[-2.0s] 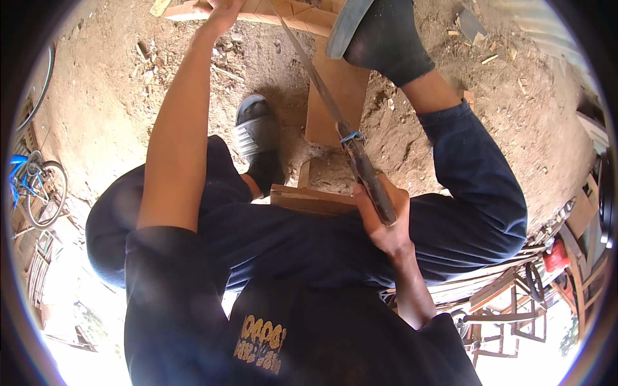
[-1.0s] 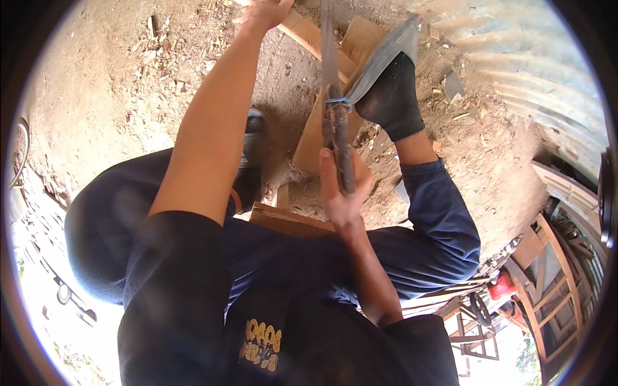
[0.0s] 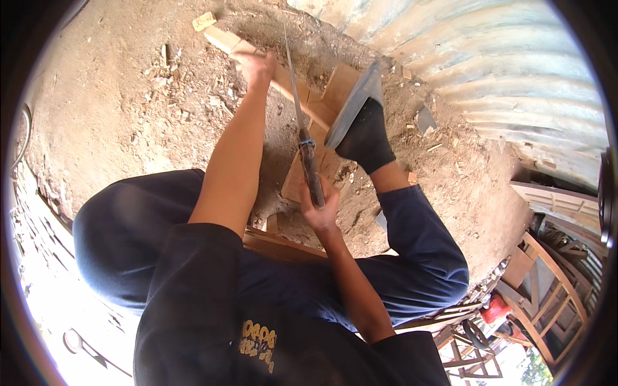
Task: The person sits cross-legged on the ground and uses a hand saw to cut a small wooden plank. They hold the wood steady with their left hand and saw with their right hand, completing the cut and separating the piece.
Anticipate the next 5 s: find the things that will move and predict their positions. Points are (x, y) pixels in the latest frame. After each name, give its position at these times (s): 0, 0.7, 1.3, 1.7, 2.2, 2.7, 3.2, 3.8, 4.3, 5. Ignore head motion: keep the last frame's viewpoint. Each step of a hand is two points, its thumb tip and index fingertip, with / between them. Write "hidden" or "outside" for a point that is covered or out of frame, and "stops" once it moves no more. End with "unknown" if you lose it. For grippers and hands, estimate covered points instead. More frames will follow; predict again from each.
hand saw with dark handle and blue tie: (302, 125) (299, 136) (292, 150) (296, 151) (292, 133) (288, 129) (287, 153) (289, 120) (292, 131) (290, 120)
narrow wooden plank with cut marks: (288, 85) (282, 99) (283, 106) (291, 107) (288, 105) (288, 106) (278, 104) (281, 103) (291, 103) (288, 103)
left hand: (272, 56)/(231, 59) (254, 59)/(225, 72) (251, 65)/(227, 74) (256, 61)/(233, 71) (255, 61)/(229, 69) (253, 63)/(228, 71) (248, 60)/(224, 71) (252, 61)/(225, 72) (259, 59)/(236, 69) (257, 59)/(236, 68)
right hand: (302, 181)/(305, 184) (299, 185)/(302, 191) (289, 194)/(291, 200) (291, 191)/(293, 199) (287, 183)/(289, 184) (282, 181)/(283, 188) (281, 199)/(283, 199) (281, 168)/(283, 177) (286, 180)/(287, 184) (286, 169)/(286, 174)

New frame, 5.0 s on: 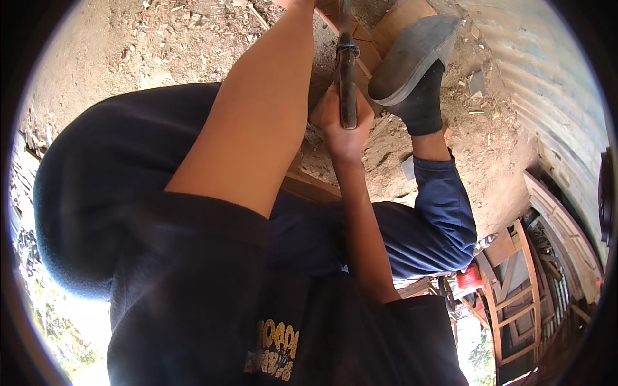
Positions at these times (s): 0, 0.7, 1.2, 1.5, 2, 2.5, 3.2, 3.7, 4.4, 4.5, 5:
hand saw with dark handle and blue tie: (346, 41) (359, 68) (358, 49) (342, 61) (338, 47) (341, 78) (342, 44) (337, 82) (339, 49) (339, 94) (341, 87)
narrow wooden plank with cut marks: (334, 17) (355, 24) (347, 20) (334, 19) (327, 17) (329, 17) (324, 14) stops
right hand: (330, 99)/(328, 104) (338, 120)/(338, 124) (336, 102)/(334, 109) (326, 118)/(326, 126) (322, 108)/(321, 112) (326, 130)/(326, 138) (323, 99)/(322, 105) (324, 136)/(324, 140) (321, 106)/(322, 113) (325, 140)/(326, 147) (328, 138)/(329, 145)

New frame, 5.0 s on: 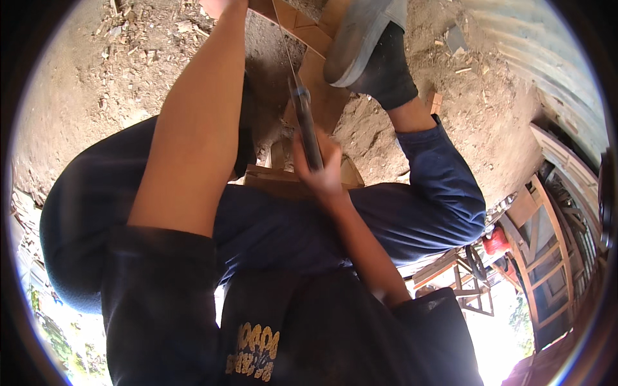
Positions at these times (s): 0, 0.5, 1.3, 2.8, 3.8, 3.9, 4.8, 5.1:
hand saw with dark handle and blue tie: (295, 79) (284, 35) (285, 34) (291, 60) (295, 89) (295, 80) (282, 28) (286, 54)
right hand: (295, 134)/(298, 140) (281, 96)/(281, 97) (282, 95)/(283, 101) (291, 119)/(289, 112) (294, 139)/(297, 145) (293, 133)/(295, 139) (282, 99)/(282, 102) (289, 116)/(291, 121)

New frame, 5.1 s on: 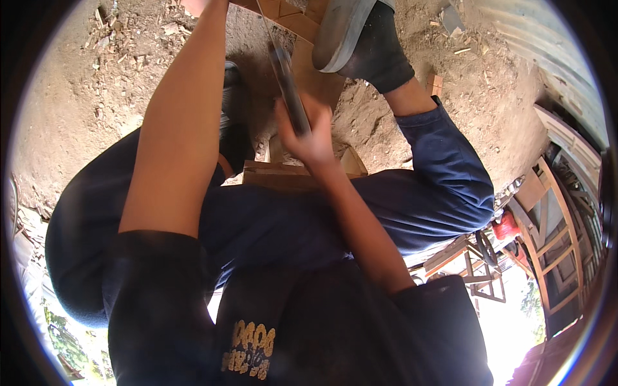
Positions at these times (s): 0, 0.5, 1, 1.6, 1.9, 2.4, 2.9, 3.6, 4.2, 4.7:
hand saw with dark handle and blue tie: (273, 44) (265, 31) (289, 87) (271, 21) (298, 37) (481, 82) (514, 164) (447, 191) (437, 169) (426, 134)
narrow wooden plank with cut marks: (259, 6) (257, 6) (256, 6) (260, 4) (258, 2) (268, 1) (244, 15) (250, 20) outside outside
left hand: outside outside outside outside outside outside (185, 3)/(157, 7) (224, 44)/(198, 21) (287, 24)/(255, 14) (276, 33)/(261, 8)
right hand: (282, 107)/(284, 112) (268, 94)/(270, 99) (289, 132)/(292, 137) (273, 86)/(274, 88) (312, 112)/(316, 113) (465, 155)/(456, 176) (477, 223)/(464, 234) (413, 255)/(406, 255) (402, 233)/(396, 240) (394, 205)/(391, 218)

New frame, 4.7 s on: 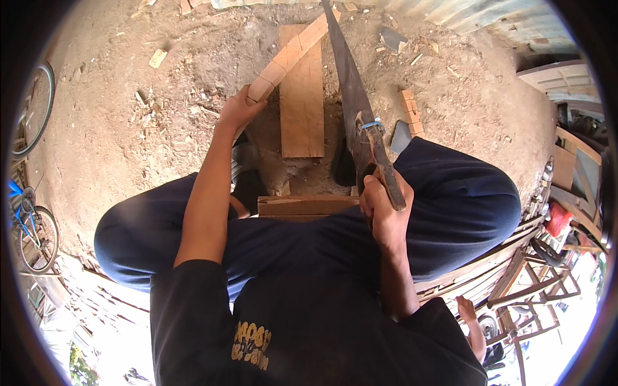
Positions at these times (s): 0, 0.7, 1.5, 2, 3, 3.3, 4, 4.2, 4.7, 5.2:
hand saw with dark handle and blue tie: (357, 108) (345, 111) (334, 116) (337, 116) (332, 116) stops
left hand: (265, 102)/(252, 87) (272, 102)/(256, 88) (275, 93)/(259, 82) (285, 93)/(261, 78) (279, 92)/(259, 82) stops
right hand: (366, 179)/(371, 193) (354, 176)/(360, 187) (344, 176)/(349, 187) stops

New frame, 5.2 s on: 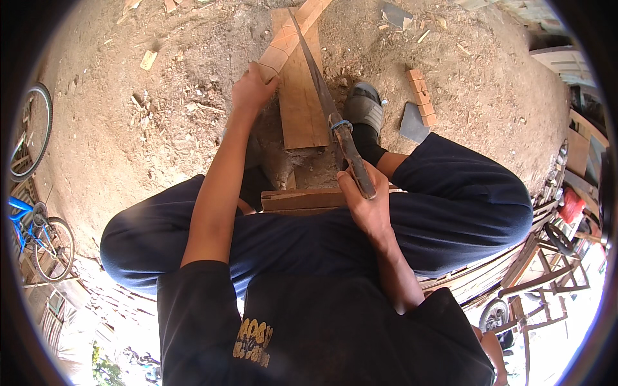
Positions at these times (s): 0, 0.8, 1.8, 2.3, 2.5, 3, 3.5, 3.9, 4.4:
hand saw with dark handle and blue tie: (329, 108) (329, 108) (325, 109) (324, 118) (322, 134) (315, 137) (312, 126) stops
right hand: (342, 174)/(347, 183) (341, 174)/(346, 182) (337, 177)/(344, 186) (336, 181)/(341, 187) (330, 195)/(335, 202) (317, 195)/(322, 197) (316, 187)/(321, 188) stops

